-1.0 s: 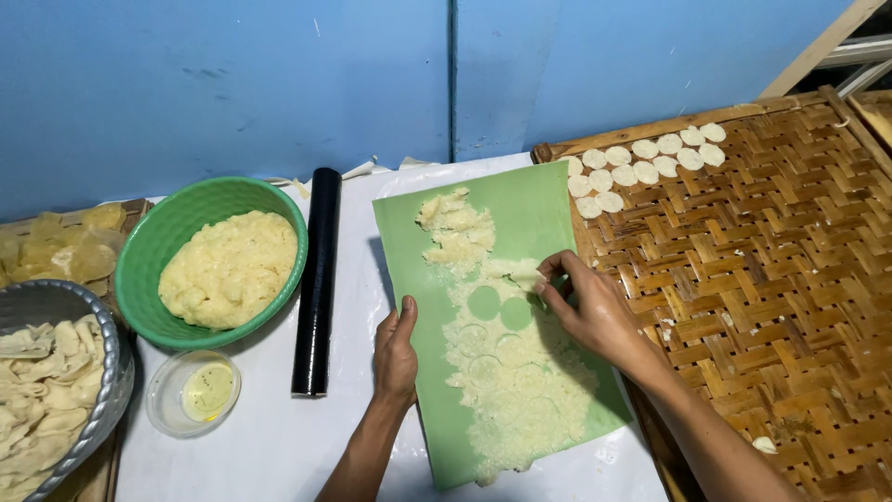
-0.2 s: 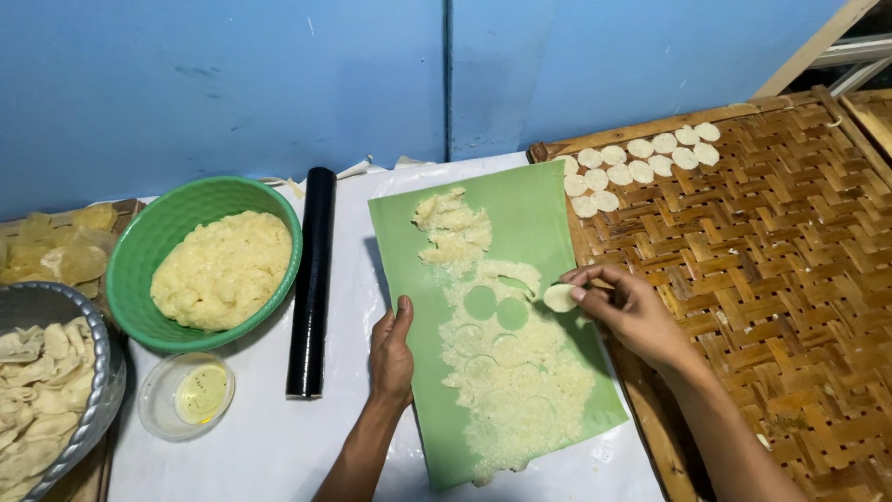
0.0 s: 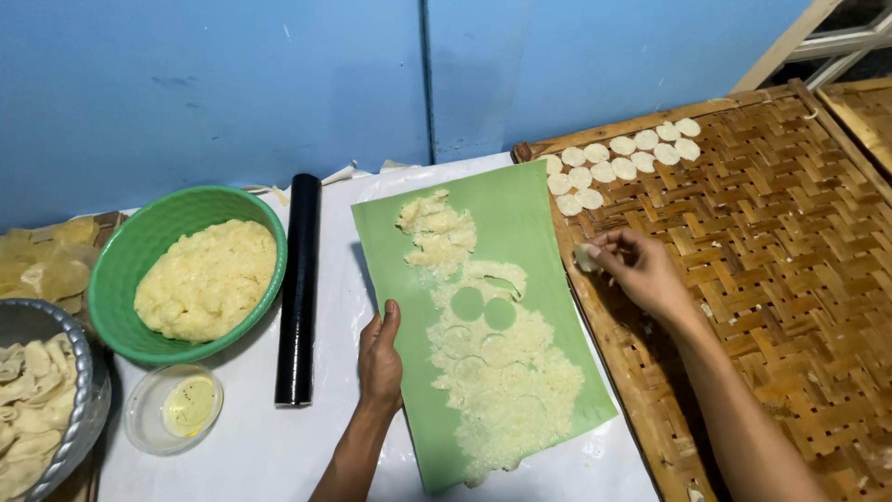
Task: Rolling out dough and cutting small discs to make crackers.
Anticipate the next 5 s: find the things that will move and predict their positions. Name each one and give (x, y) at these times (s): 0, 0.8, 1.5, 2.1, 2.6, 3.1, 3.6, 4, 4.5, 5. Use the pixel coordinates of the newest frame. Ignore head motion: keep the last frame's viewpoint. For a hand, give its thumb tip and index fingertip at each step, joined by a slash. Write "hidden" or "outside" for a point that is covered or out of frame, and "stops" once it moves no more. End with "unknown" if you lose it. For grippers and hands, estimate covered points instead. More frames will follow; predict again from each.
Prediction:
small dough disc: (587, 257) (611, 192) stops
left hand: (384, 315)/(398, 320) (392, 303)/(379, 310) (397, 307)/(401, 316) (386, 308)/(385, 315) (391, 310)/(381, 317) (391, 311)/(378, 320) (391, 310)/(381, 317) (406, 319)/(377, 291) (515, 341)/(516, 338) (509, 323)/(511, 329)
right hand: (588, 268)/(592, 260) (630, 179)/(631, 171) (488, 237)/(485, 227) (547, 328)/(540, 320) (538, 351)/(541, 338) (549, 349)/(548, 338) (541, 348)/(537, 339) (547, 347)/(545, 336) (538, 349)/(534, 339) (540, 345)/(537, 339)

